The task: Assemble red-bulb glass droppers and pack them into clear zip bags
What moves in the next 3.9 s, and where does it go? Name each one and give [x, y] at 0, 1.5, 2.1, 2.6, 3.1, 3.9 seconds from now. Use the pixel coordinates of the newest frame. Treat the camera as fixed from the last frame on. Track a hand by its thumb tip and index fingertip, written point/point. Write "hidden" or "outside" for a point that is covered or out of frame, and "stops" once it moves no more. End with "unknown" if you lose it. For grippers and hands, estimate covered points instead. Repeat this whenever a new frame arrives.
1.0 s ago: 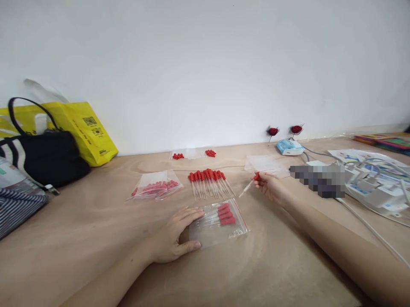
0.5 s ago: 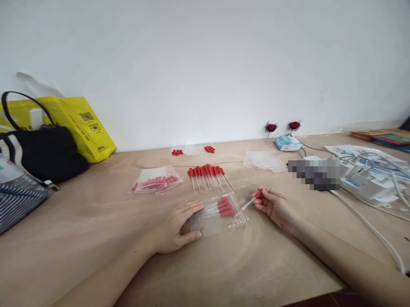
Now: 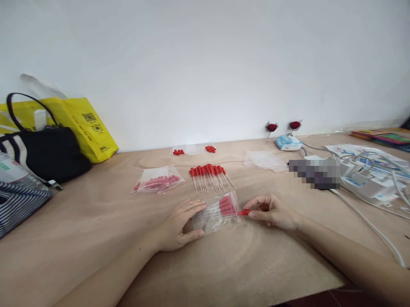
clear zip bag of red-bulb droppers: [217, 213] [220, 215] [197, 231] [186, 233] [177, 204] [168, 179]
red-bulb glass dropper: [237, 214] [227, 224] hidden hidden hidden hidden
left hand: [203, 233]/[207, 207] [202, 236]/[208, 210] [174, 236]/[188, 215] [205, 276]/[207, 230] unknown
right hand: [248, 215]/[246, 212] [245, 216]/[248, 227] [238, 220]/[230, 211] [215, 228]/[205, 227] [227, 207]/[222, 207] [233, 193]/[228, 195]

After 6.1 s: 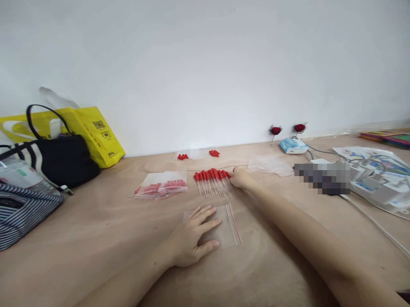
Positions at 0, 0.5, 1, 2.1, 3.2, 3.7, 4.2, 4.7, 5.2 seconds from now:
clear zip bag: [215, 226] [217, 226] [219, 224] [220, 220] stops
red-bulb glass dropper: [230, 180] [237, 185] [248, 194] [235, 210] [224, 217] stops
red-bulb glass dropper: hidden [237, 180] [237, 180] [237, 180] [237, 180] [237, 180] [246, 180] [253, 194] [237, 213]
left hand: [217, 245]/[224, 222] [208, 242]/[219, 222] [210, 242]/[216, 219] [213, 242]/[215, 215] [206, 241]/[211, 218] [207, 242]/[211, 219] [205, 241]/[211, 219] [206, 241]/[211, 219] [206, 240]/[210, 216]

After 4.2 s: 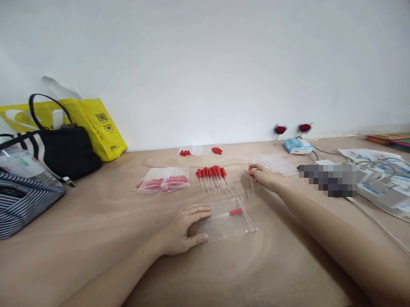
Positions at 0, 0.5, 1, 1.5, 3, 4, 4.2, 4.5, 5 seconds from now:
red-bulb glass dropper: [252, 177] [261, 192] [243, 211] [226, 213] stops
red-bulb glass dropper: hidden hidden hidden hidden [236, 175] [264, 189] [265, 190] [269, 187] [254, 194]
right hand: [251, 171]/[249, 170] [261, 184]/[262, 180] [247, 212]/[252, 207] [239, 212]/[241, 211] [234, 175]/[237, 166] [263, 186]/[270, 181] [264, 185]/[271, 182] [268, 184]/[274, 180] [257, 188]/[260, 188]

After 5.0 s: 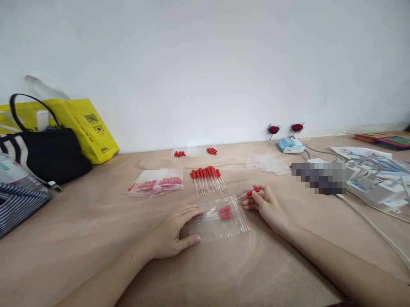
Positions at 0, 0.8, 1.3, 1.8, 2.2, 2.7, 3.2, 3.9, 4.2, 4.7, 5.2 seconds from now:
red-bulb glass dropper: [247, 194] [218, 208] [218, 212] stops
red-bulb glass dropper: hidden hidden hidden [221, 177] [248, 186] [254, 188] [251, 188] [241, 193] [235, 196] [229, 204] [218, 208]
right hand: [250, 189]/[254, 188] [230, 203]/[226, 206] [226, 179]/[229, 180] [221, 176]/[222, 174] [246, 185]/[248, 172] [252, 185]/[262, 176] [250, 185]/[260, 179] [245, 188]/[250, 185] [242, 190]/[245, 189] [235, 202]/[237, 201] [230, 204]/[222, 206]

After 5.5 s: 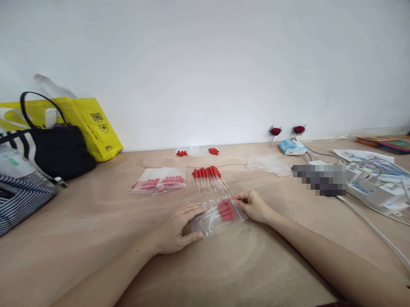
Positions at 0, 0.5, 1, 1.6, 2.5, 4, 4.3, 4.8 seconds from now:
red-bulb glass dropper: hidden hidden [242, 175] [254, 194] [241, 214] [225, 227] [226, 223] [227, 224]
left hand: [202, 235]/[209, 211] [202, 237]/[208, 213] [202, 237]/[209, 214] [202, 236]/[208, 214] [202, 236]/[208, 213] [206, 243]/[211, 216] [205, 238]/[212, 215] [204, 239]/[211, 215]
right hand: [231, 202]/[227, 207] [224, 181]/[228, 178] [238, 176]/[238, 170] [251, 192]/[256, 178] [248, 211]/[246, 208] [241, 231]/[238, 229] [241, 219]/[242, 223] [242, 213]/[247, 214]

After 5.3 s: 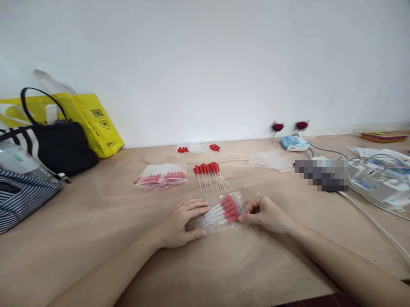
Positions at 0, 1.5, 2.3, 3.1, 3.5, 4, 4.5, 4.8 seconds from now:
clear zip bag: [222, 211] [236, 172] [234, 173] [232, 173] [235, 171] [242, 169] stops
clear zip bag: hidden hidden [266, 156] [211, 210] stops
red-bulb glass dropper: hidden hidden hidden hidden hidden [222, 174] [228, 170] [230, 170]
left hand: [206, 234]/[212, 210] [208, 245]/[216, 217] [208, 245]/[216, 215] [205, 224]/[209, 204] stops
right hand: [239, 220]/[247, 222] [245, 175]/[246, 174] [267, 157]/[263, 156] [233, 186]/[228, 180] [231, 175]/[228, 178] [231, 183]/[227, 176] [234, 180]/[231, 178] [228, 169]/[230, 168]

